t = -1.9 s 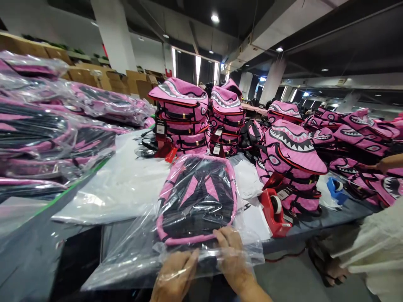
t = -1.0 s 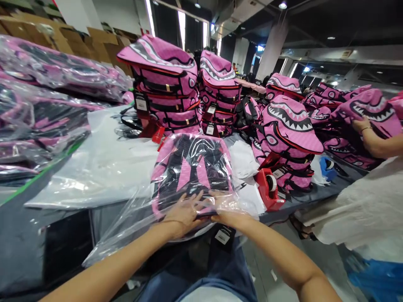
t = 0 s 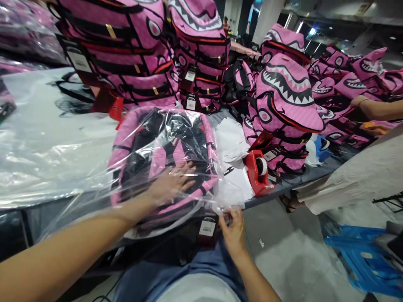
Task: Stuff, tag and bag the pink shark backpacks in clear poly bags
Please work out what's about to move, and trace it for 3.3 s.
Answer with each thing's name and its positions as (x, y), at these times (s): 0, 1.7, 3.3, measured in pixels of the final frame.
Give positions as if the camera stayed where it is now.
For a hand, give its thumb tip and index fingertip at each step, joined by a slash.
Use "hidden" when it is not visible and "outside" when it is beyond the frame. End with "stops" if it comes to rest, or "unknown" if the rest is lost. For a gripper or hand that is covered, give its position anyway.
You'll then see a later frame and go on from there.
pink shark backpack with black padded back: (164, 164) (190, 162) (163, 174)
clear poly bag: (154, 176) (192, 173) (167, 190)
left hand: (194, 179)/(197, 174) (222, 229)/(212, 238) (211, 200)/(215, 187)
right hand: (223, 216)/(222, 213) (213, 261)/(217, 255) (242, 223)/(240, 223)

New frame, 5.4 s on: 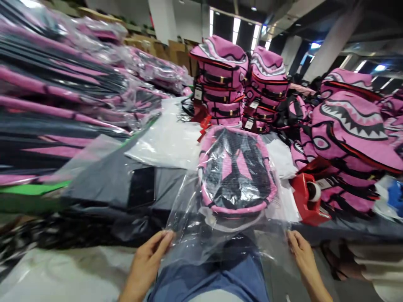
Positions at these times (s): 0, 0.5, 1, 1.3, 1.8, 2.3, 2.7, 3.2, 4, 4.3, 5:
clear poly bag: (232, 201) (225, 197) (226, 188) (229, 190) (228, 189) (227, 185) stops
right hand: (288, 230)/(290, 243) (302, 237)/(300, 230) (301, 216)/(293, 224) (299, 213)/(290, 220) (303, 215)/(293, 213) (300, 213)/(291, 214) (308, 211)/(304, 213) (321, 202)/(319, 212) (326, 217)/(322, 234) (258, 208)/(268, 209) (246, 231)/(238, 208)

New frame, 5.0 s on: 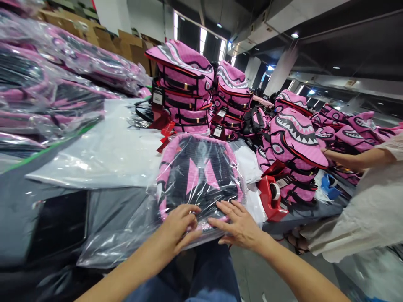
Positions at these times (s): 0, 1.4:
clear poly bag: (192, 197) (201, 192)
left hand: (194, 225)/(190, 229) (165, 216)/(166, 219)
right hand: (217, 244)/(207, 221) (287, 211)/(288, 218)

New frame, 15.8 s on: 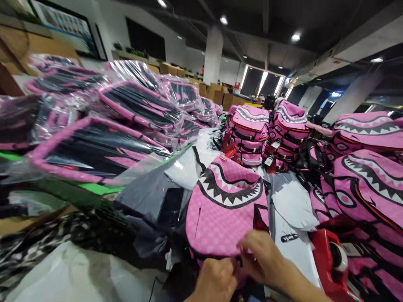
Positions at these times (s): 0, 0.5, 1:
pink checkered shark-mouth backpack: (225, 210) (238, 223) (235, 231)
left hand: (236, 268)/(237, 278) (231, 280)/(240, 274) (206, 251)/(216, 233)
right hand: (233, 241)/(225, 237) (278, 282)/(273, 277) (283, 223)/(279, 220)

